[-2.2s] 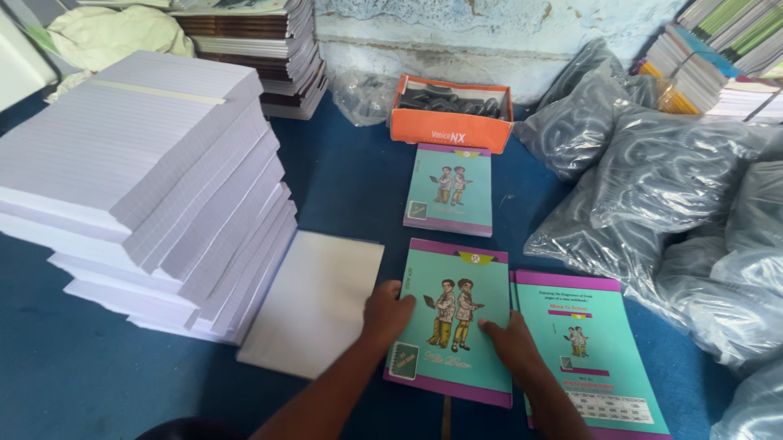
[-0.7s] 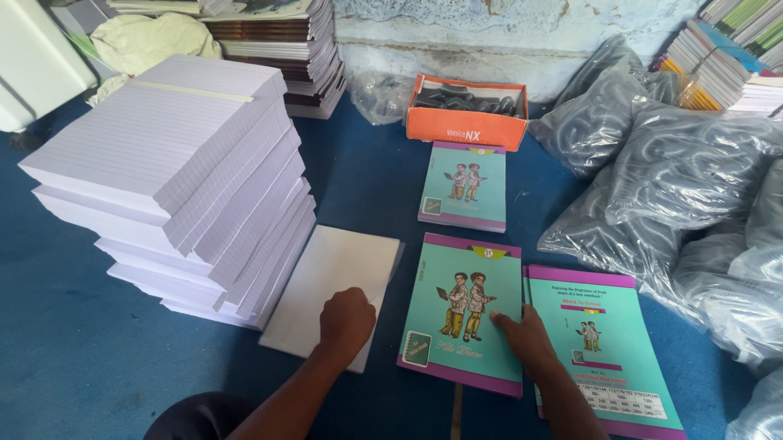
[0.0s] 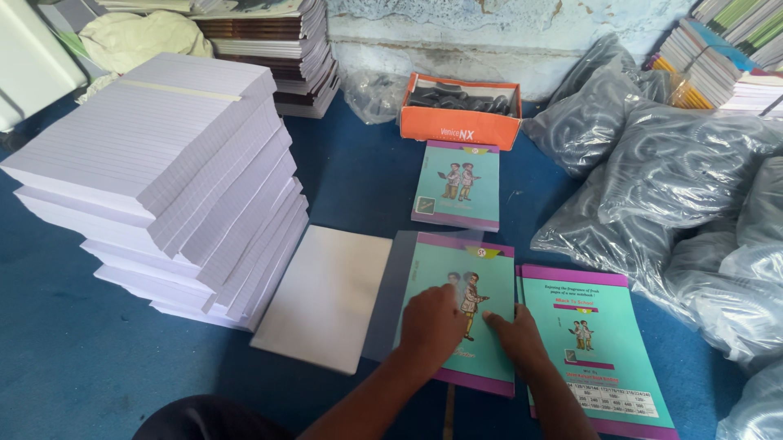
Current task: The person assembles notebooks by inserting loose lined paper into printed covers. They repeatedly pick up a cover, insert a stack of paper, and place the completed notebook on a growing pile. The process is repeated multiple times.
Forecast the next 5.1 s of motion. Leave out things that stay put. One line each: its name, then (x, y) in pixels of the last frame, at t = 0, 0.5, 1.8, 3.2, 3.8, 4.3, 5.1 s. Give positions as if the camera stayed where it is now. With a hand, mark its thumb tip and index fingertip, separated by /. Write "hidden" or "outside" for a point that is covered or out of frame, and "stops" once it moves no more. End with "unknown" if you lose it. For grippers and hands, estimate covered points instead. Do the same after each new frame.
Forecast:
teal and purple covered notebook: (462, 309) (463, 309) (462, 313) (466, 292) (460, 302) (445, 276) (465, 304)
clear plastic cover sheet: (425, 299) (436, 307) (461, 313) (463, 292) (459, 302) (444, 276) (465, 304)
left hand: (458, 311)/(450, 309) (450, 303)/(429, 274) (428, 302)/(403, 281) (423, 282)/(425, 282) (422, 314)/(421, 298) (426, 303)/(418, 287) (365, 278)/(391, 283)
right hand: (486, 314)/(506, 314) (490, 314)/(512, 310) (495, 311)/(503, 315) (504, 295)/(510, 281) (534, 279)/(511, 299) (526, 279)/(490, 291) (517, 315)/(513, 308)

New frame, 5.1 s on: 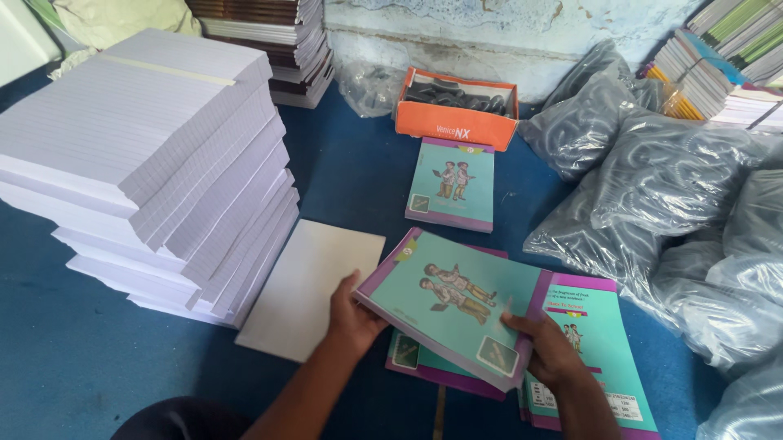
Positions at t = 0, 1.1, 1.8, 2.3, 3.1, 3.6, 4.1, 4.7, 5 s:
teal and purple covered notebook: (455, 301) (466, 267) (468, 273) (465, 276) (468, 270) (467, 274) (470, 273) (458, 272) (455, 273)
clear plastic cover sheet: (455, 301) (466, 270) (468, 276) (465, 278) (468, 272) (467, 276) (470, 276) (458, 275) (455, 276)
left hand: (354, 272)/(381, 278) (395, 270)/(391, 259) (403, 282)/(385, 245) (403, 275)/(389, 248) (405, 272)/(398, 259) stops
right hand: (507, 313)/(503, 306) (516, 298)/(519, 283) (541, 294)/(539, 280) (533, 288)/(530, 279) (511, 290)/(514, 285) (512, 295)/(514, 290) (573, 264)/(579, 237) (467, 262)/(456, 226) (469, 266)/(463, 242)

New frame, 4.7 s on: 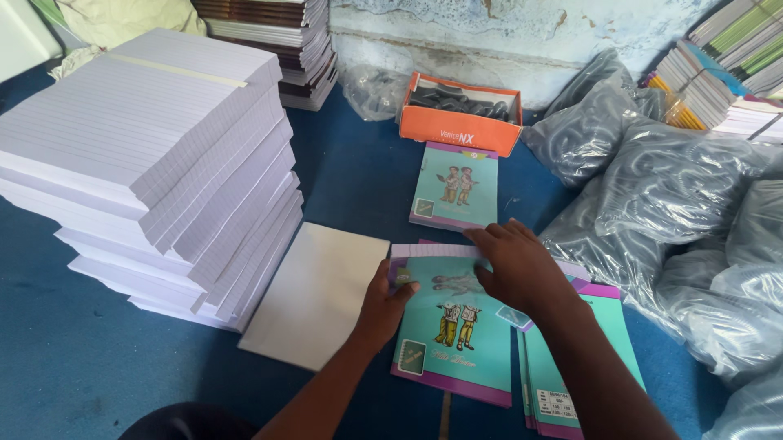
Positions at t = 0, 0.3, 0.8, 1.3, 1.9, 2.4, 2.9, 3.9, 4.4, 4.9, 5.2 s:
teal and purple covered notebook: (467, 281) (465, 282) (481, 274) (476, 260) (485, 269) (486, 269) (487, 270) (488, 257) (456, 305) (456, 316) (457, 314)
clear plastic cover sheet: (467, 284) (465, 285) (481, 274) (476, 262) (485, 273) (485, 272) (487, 274) (488, 257) (456, 305) (456, 316) (457, 314)
left hand: (418, 285)/(410, 269) (417, 284)/(410, 270) (424, 278)/(393, 254) (440, 267)/(430, 253) (441, 270)/(432, 261) (442, 270)/(432, 257) (444, 272)/(434, 258) (443, 259)/(434, 244) (425, 290)/(417, 281) (425, 299)/(413, 286) (425, 299)/(413, 286)
right hand: (478, 271)/(467, 235) (479, 275)/(473, 251) (506, 259)/(501, 246) (520, 272)/(519, 255) (513, 292)/(519, 274) (507, 292)/(518, 276) (506, 293)/(519, 277) (514, 278)/(523, 267) (489, 302)/(490, 307) (489, 312)/(494, 318) (502, 317)/(501, 323)

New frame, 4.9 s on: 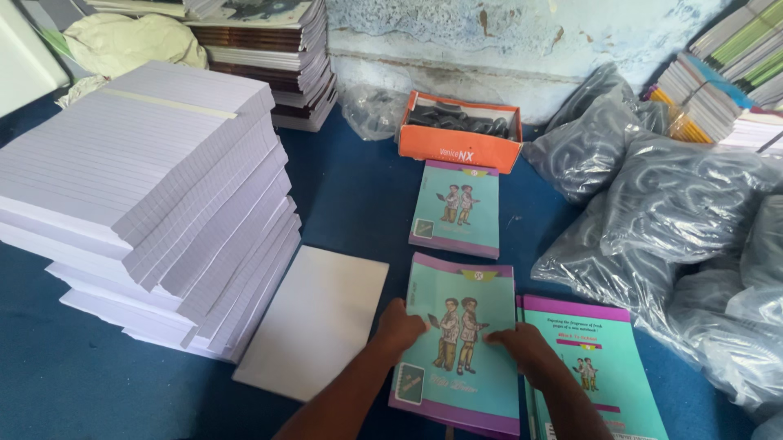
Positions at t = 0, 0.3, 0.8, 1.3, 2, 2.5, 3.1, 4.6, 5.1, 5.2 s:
teal and purple covered notebook: (458, 340) (459, 337) (456, 338) (456, 334) (467, 213) (461, 191) (458, 197) stops
clear plastic cover sheet: (458, 340) (459, 337) (456, 338) (456, 334) (467, 213) (461, 191) (458, 197) stops
left hand: (425, 323)/(413, 309) (425, 323)/(413, 309) (424, 321)/(417, 316) (415, 316)/(411, 313) (427, 199)/(422, 201) (428, 182)/(422, 181) (426, 189)/(420, 188) stops
right hand: (491, 335)/(497, 341) (506, 340)/(505, 346) (504, 341)/(502, 347) (509, 339)/(508, 346) (512, 207)/(508, 213) (496, 187)/(498, 192) (491, 195)/(492, 198) (489, 205)/(490, 208) stops

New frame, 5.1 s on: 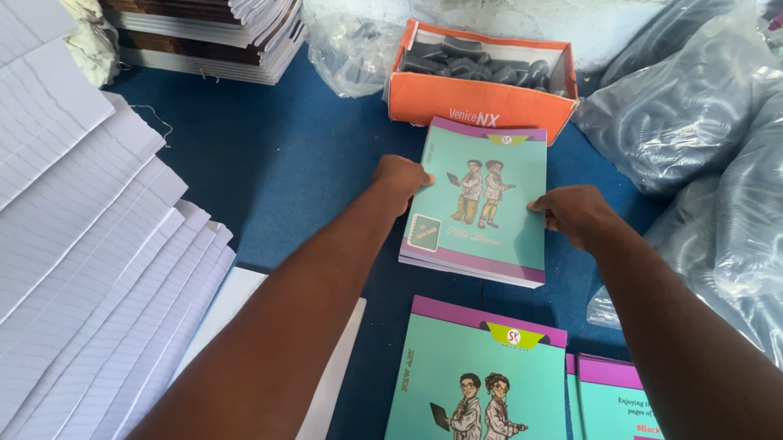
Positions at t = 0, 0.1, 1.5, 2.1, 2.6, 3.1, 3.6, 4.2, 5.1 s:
left hand: (432, 179)/(423, 175) (432, 178)/(422, 174) (428, 177)/(411, 174) (432, 174)/(427, 165) (439, 208)/(429, 186) (450, 317)/(443, 292) outside outside (44, 332)/(43, 300)
right hand: (530, 201)/(533, 207) (530, 201)/(533, 207) (528, 204)/(532, 207) (524, 203)/(541, 179) (529, 196)/(558, 172) (545, 263)/(572, 234) (518, 434)/(533, 395) outside/(502, 435) (480, 424)/(491, 391)

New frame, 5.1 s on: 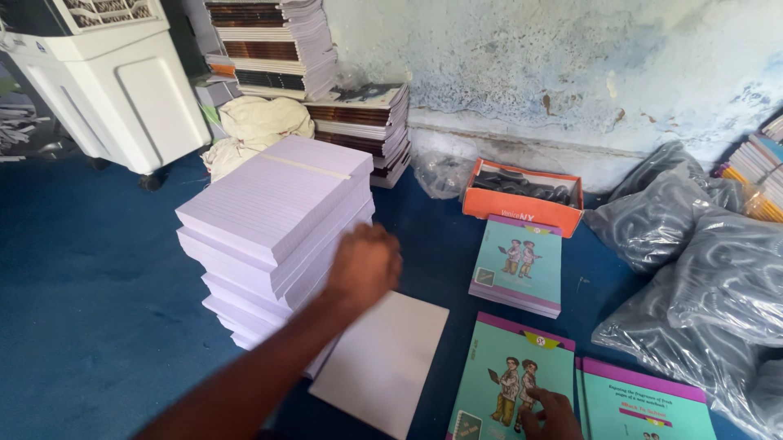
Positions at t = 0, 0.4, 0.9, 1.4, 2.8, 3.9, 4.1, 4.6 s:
narrow pale paper strip: (303, 166) (303, 166) (278, 159) (373, 172) (427, 280) stops
left hand: (394, 259)/(389, 253) (349, 190)/(336, 175) (340, 184)/(334, 185) (409, 194)/(412, 185) (384, 262)/(388, 250) (319, 221)/(295, 206) (317, 221)/(294, 207) (312, 219)/(297, 203)
right hand: (523, 409)/(531, 391) (521, 409)/(528, 389) (522, 409)/(529, 387) (514, 395)/(523, 379) (460, 282)/(474, 275) (480, 390)/(485, 379) stops

